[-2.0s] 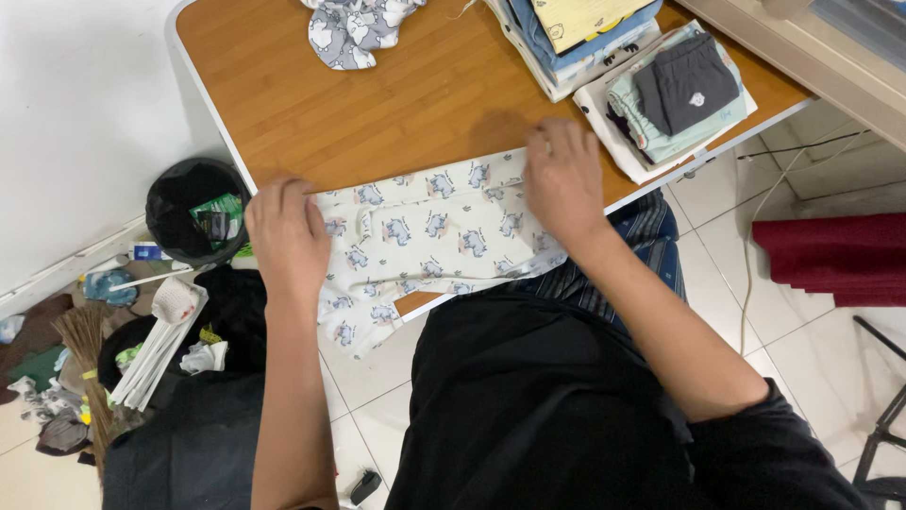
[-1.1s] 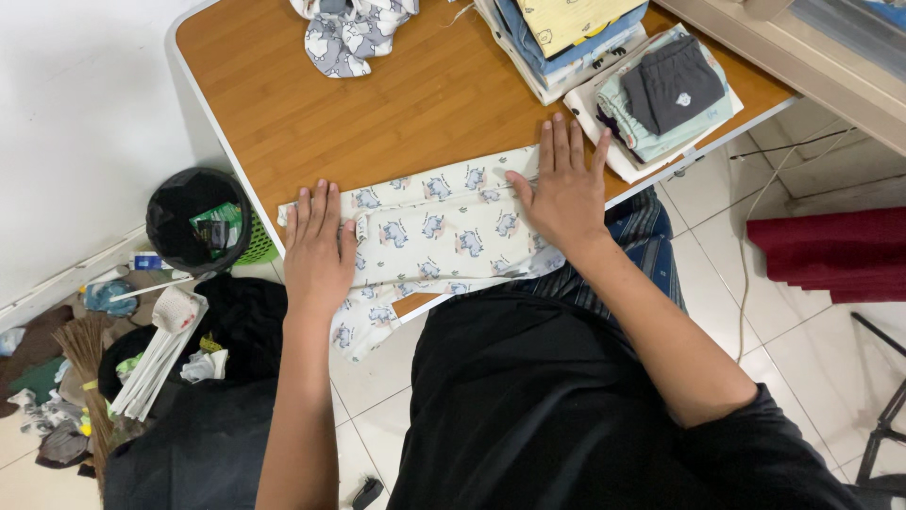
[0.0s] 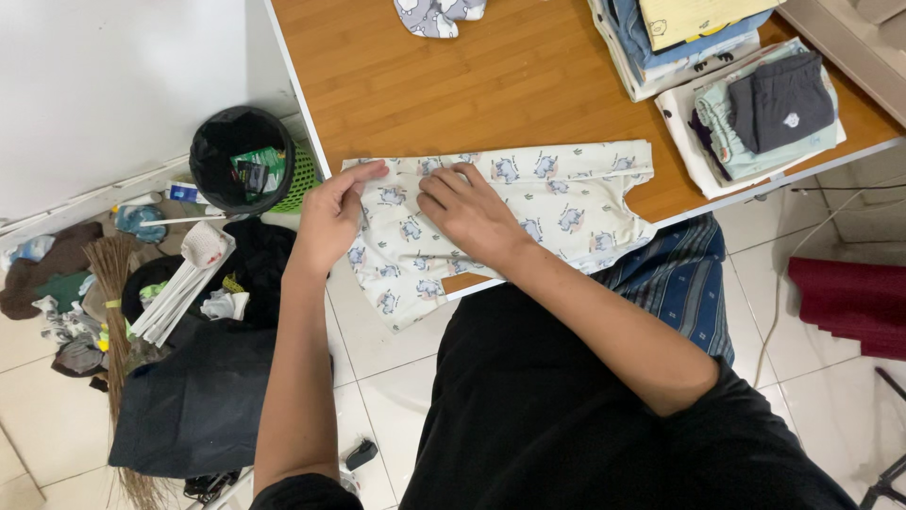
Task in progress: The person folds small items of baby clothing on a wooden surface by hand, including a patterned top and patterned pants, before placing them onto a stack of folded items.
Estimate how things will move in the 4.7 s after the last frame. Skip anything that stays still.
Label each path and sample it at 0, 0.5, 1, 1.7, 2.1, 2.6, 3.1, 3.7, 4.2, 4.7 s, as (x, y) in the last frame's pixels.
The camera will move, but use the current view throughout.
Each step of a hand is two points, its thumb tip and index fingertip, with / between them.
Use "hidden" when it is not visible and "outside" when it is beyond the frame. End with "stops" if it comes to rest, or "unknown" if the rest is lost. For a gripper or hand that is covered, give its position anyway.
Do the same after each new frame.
left hand: (361, 185)/(380, 164) (363, 187)/(382, 166) (369, 187)/(383, 169) (359, 163)/(358, 160) (359, 181)/(385, 160) (345, 185)/(367, 161) (397, 191)/(408, 158) (422, 187)/(420, 145) stops
right hand: (440, 211)/(423, 196) (402, 230)/(387, 219) (450, 201)/(440, 180) (513, 147)/(516, 146) (439, 223)/(419, 206) (408, 231)/(392, 223) (487, 201)/(472, 165) (559, 181)/(612, 133) (407, 202)/(416, 151) (545, 180)/(596, 132)

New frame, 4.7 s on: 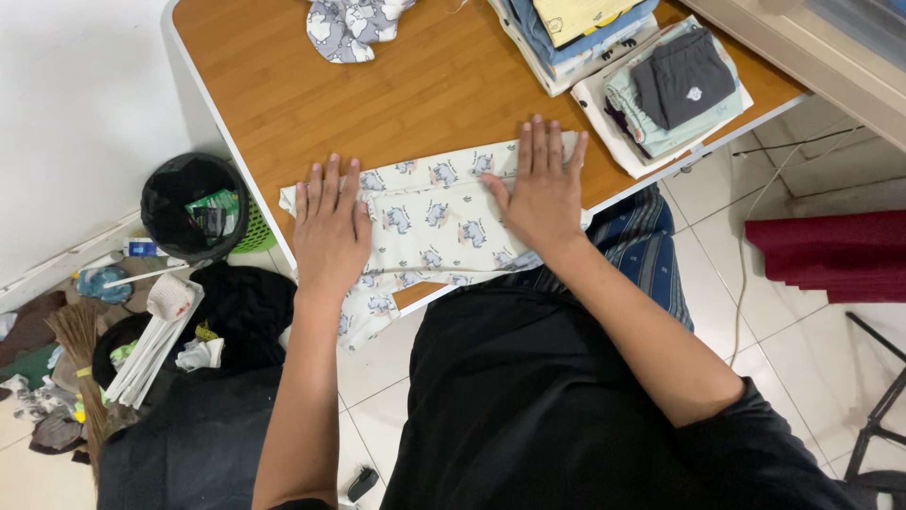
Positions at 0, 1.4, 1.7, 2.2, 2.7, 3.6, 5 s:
cream elephant-print baby top: (428, 224) (418, 193) stops
left hand: (361, 204)/(353, 161) (341, 177)/(325, 136) (340, 177)/(325, 135) (338, 176)/(320, 135) (336, 177)/(309, 135) (329, 164)/(312, 131) (309, 287)/(325, 275)
right hand: (485, 178)/(527, 125) (494, 146)/(520, 99) (495, 143)/(519, 96) (491, 142)/(511, 93) (493, 139)/(514, 89) (493, 139)/(513, 90) (388, 303)/(358, 287)

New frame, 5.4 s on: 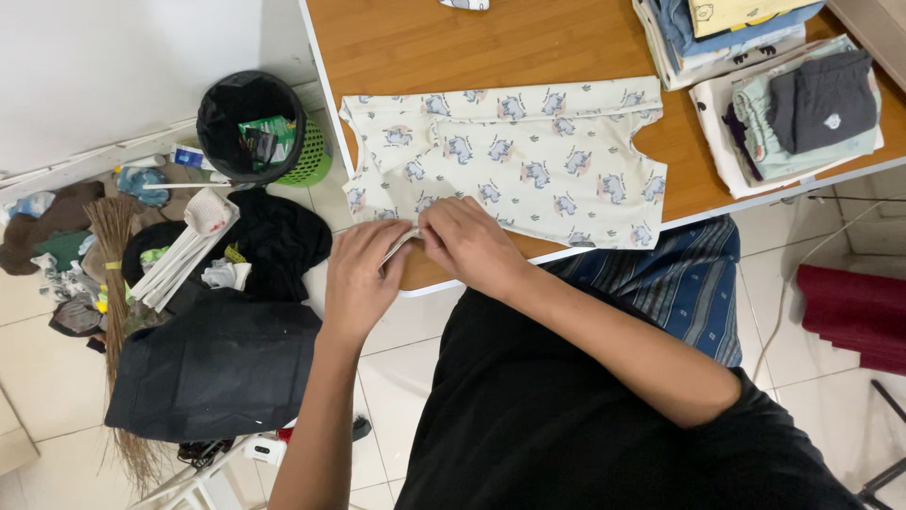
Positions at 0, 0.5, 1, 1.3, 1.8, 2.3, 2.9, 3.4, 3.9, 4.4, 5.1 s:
cream elephant-print baby top: (498, 164) (503, 162) (515, 157) (515, 152) (513, 150) (510, 146) (505, 143) (492, 141) (490, 141) (492, 144) (505, 147)
left hand: (408, 247)/(406, 224) (388, 207)/(381, 197) (385, 195)/(376, 185) (379, 176)/(370, 165) (384, 168)/(378, 157) (379, 155)/(374, 147) (381, 152)/(360, 165) (316, 166)/(329, 157) (349, 193)/(343, 198) (346, 189)/(335, 198) (384, 203)/(386, 177)
right hand: (425, 238)/(429, 230) (483, 234)/(480, 210) (652, 237)/(656, 223) (660, 196)/(681, 178) (658, 175)/(680, 157) (655, 158)/(679, 139) (519, 177)/(516, 163) (403, 164)/(406, 144) (396, 151)/(400, 130) (487, 182)/(489, 158) (481, 224)/(510, 161)

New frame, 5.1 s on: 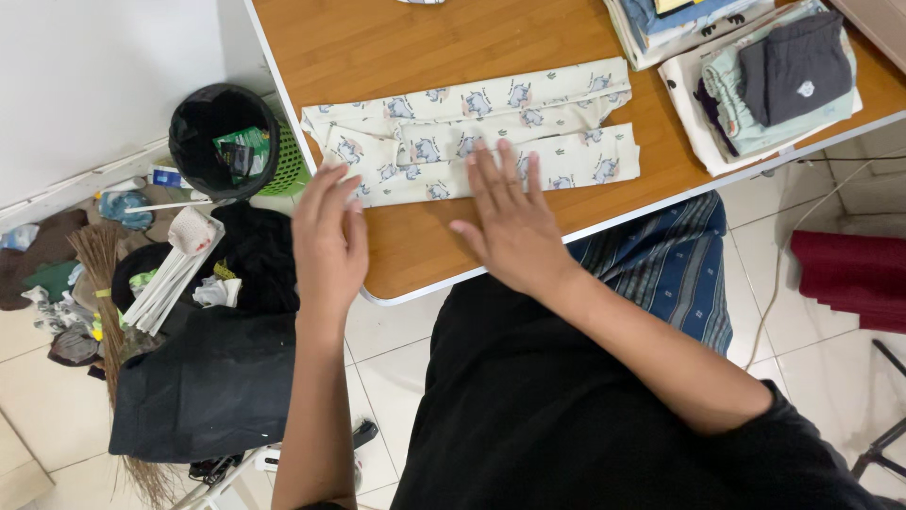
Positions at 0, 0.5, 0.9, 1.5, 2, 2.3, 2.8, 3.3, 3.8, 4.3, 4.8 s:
cream elephant-print baby top: (474, 137) (482, 144) (482, 144) (488, 150) (484, 143) (486, 147) (495, 147) (494, 148) stops
left hand: (355, 205)/(354, 178) (394, 212)/(377, 163) (408, 225)/(392, 178) (374, 166)/(374, 134) (399, 170)/(339, 113) (395, 171)/(340, 109) (368, 116)/(365, 105) (354, 127)/(352, 120) (358, 130)/(358, 128) (358, 147)/(369, 142) (360, 150)/(372, 147)
right hand: (457, 219)/(482, 152) (532, 214)/(572, 150) (570, 218)/(614, 156) (540, 185)/(529, 159) (423, 154)/(404, 145) (400, 103)/(405, 95) (403, 119)/(409, 83) (604, 100)/(601, 96) (654, 88)/(640, 72) (651, 119)/(634, 110) (651, 130)/(631, 112)

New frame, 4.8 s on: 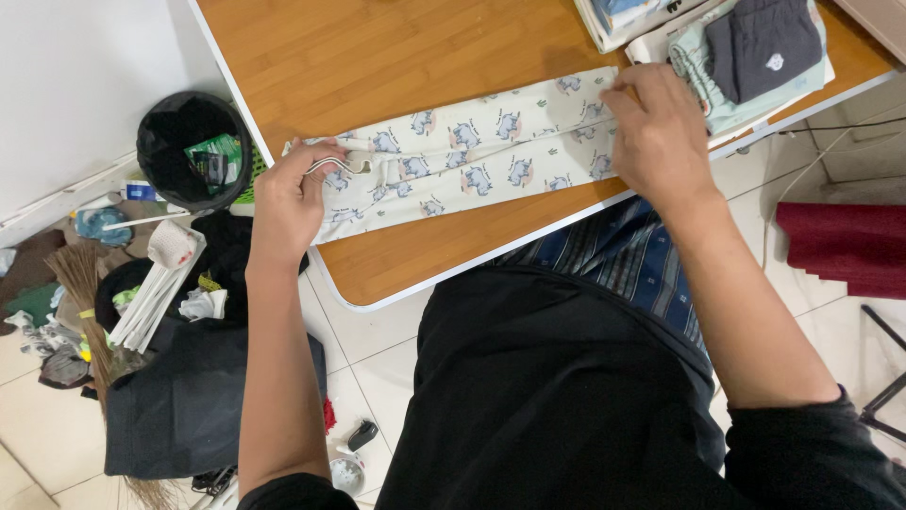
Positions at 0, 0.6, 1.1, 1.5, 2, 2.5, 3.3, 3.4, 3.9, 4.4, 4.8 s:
left hand: (327, 160)/(339, 156) (330, 169)/(339, 161) (324, 199)/(339, 173) (312, 221)/(326, 197) (282, 154)/(288, 141) (272, 148)/(282, 135) (293, 168)/(313, 146) (304, 171)/(319, 152) (283, 146)/(278, 145) (271, 144)/(270, 128) (362, 157)/(350, 111)
right hand: (627, 119)/(606, 102) (516, 135)/(549, 75) (380, 176)/(367, 161) (402, 187)/(376, 181) (365, 164)/(359, 150) (371, 146)/(353, 133) (376, 194)/(355, 182) (381, 199)/(356, 185) (423, 113)/(428, 110) (433, 118)/(424, 89) (410, 166)/(421, 105)

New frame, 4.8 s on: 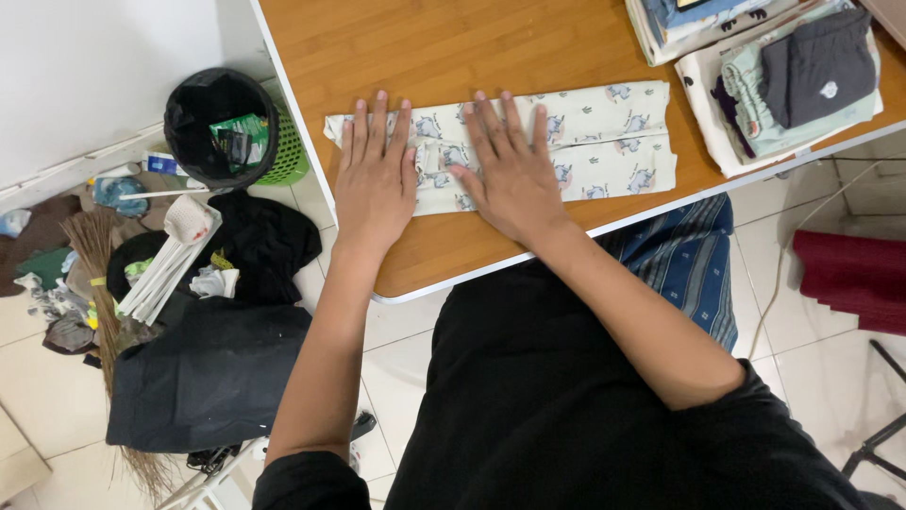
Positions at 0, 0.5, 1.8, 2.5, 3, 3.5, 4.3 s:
left hand: (409, 151)/(402, 105) (411, 150)/(406, 104) (429, 163)/(415, 109) (620, 142)/(605, 87) (510, 151)/(488, 95) (423, 140)/(418, 94) (427, 147)/(419, 97)
right hand: (455, 165)/(471, 105) (594, 134)/(632, 84) (594, 132)/(619, 81) (603, 142)/(632, 85) (598, 140)/(627, 85) (601, 139)/(629, 86) (444, 168)/(450, 112)

